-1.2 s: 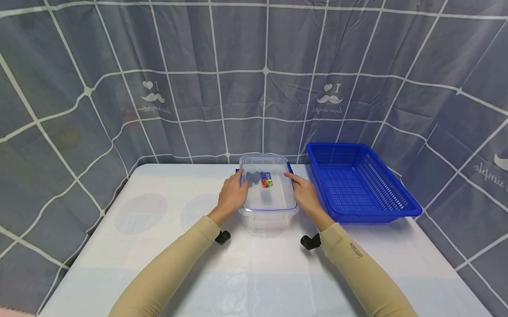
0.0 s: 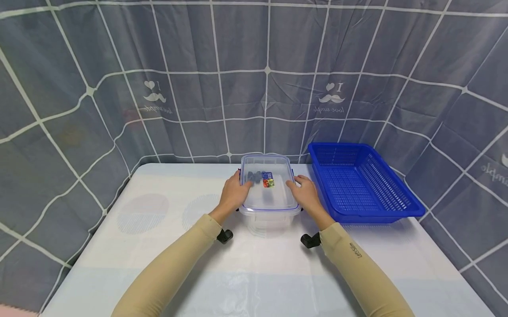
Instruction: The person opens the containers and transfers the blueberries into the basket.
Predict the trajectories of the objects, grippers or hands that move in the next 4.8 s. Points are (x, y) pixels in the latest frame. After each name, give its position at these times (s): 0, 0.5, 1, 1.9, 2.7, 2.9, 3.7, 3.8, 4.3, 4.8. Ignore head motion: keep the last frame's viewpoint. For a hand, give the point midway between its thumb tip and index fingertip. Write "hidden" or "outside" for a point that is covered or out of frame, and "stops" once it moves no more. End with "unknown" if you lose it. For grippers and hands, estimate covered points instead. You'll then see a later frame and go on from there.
clear plastic lid with blue rim and sticker: (268, 182) (268, 182) (268, 182) (268, 177) (267, 170) (263, 169) (229, 164) (224, 164) (202, 170) (194, 180)
left hand: (243, 175) (246, 176) (248, 177) (243, 171) (240, 163) (236, 161) (202, 156) (197, 156) (175, 163) (170, 173)
right hand: (289, 179) (290, 178) (290, 178) (290, 172) (290, 163) (286, 161) (253, 156) (247, 157) (224, 171) (215, 181)

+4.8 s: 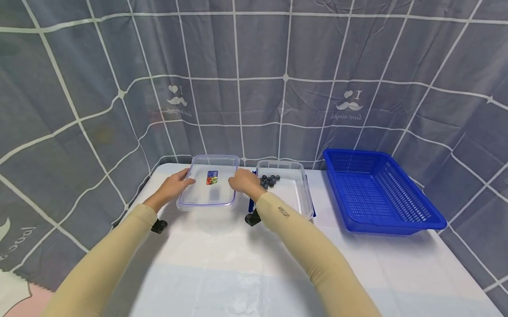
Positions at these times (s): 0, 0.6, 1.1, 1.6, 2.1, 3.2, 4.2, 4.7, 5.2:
clear plastic lid with blue rim and sticker: (211, 180) (205, 187) (206, 193) stops
left hand: (189, 173) (183, 180) (185, 185) (186, 188) (188, 180) (234, 173) (258, 187) (259, 192) (258, 192)
right hand: (231, 183) (224, 191) (223, 196) (222, 198) (224, 195) (248, 173) (279, 174) (283, 175) (280, 172)

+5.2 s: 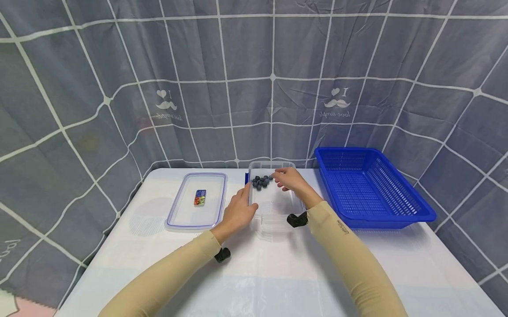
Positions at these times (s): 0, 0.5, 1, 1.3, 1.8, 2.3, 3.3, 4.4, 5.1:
right hand: (271, 172) (268, 168) (267, 167) (266, 168) (265, 169) (266, 169) (266, 176) (266, 180) (266, 181)

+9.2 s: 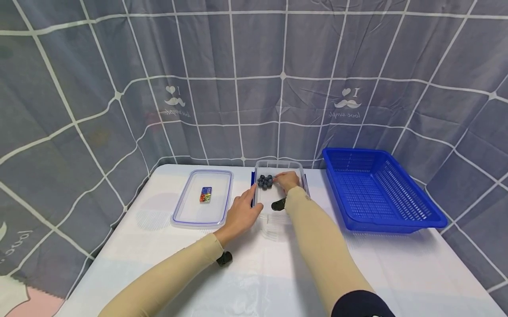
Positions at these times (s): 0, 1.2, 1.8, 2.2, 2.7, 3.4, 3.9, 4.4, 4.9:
blueberry: (275, 179) (275, 173) (276, 161) (283, 156) (299, 152) (331, 156) (344, 166) (351, 179) (352, 192)
right hand: (272, 179) (273, 171) (274, 159) (281, 154) (299, 151) (331, 156) (344, 167) (351, 181) (356, 183)

